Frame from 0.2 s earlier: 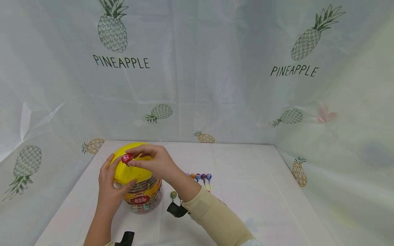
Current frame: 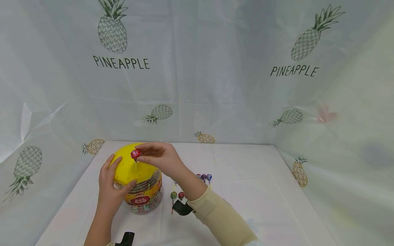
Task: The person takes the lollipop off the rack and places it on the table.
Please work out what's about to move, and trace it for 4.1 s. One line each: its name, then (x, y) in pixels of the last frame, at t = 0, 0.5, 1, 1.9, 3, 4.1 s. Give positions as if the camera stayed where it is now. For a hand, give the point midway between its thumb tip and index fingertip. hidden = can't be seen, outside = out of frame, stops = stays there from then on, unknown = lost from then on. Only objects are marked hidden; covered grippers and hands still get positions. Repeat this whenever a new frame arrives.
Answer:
red lollipop with yellow stick: (136, 155) (164, 147) (187, 151) (210, 177) (214, 194) (213, 195)
right hand: (135, 155) (163, 147) (187, 150) (209, 179) (214, 196) (213, 188)

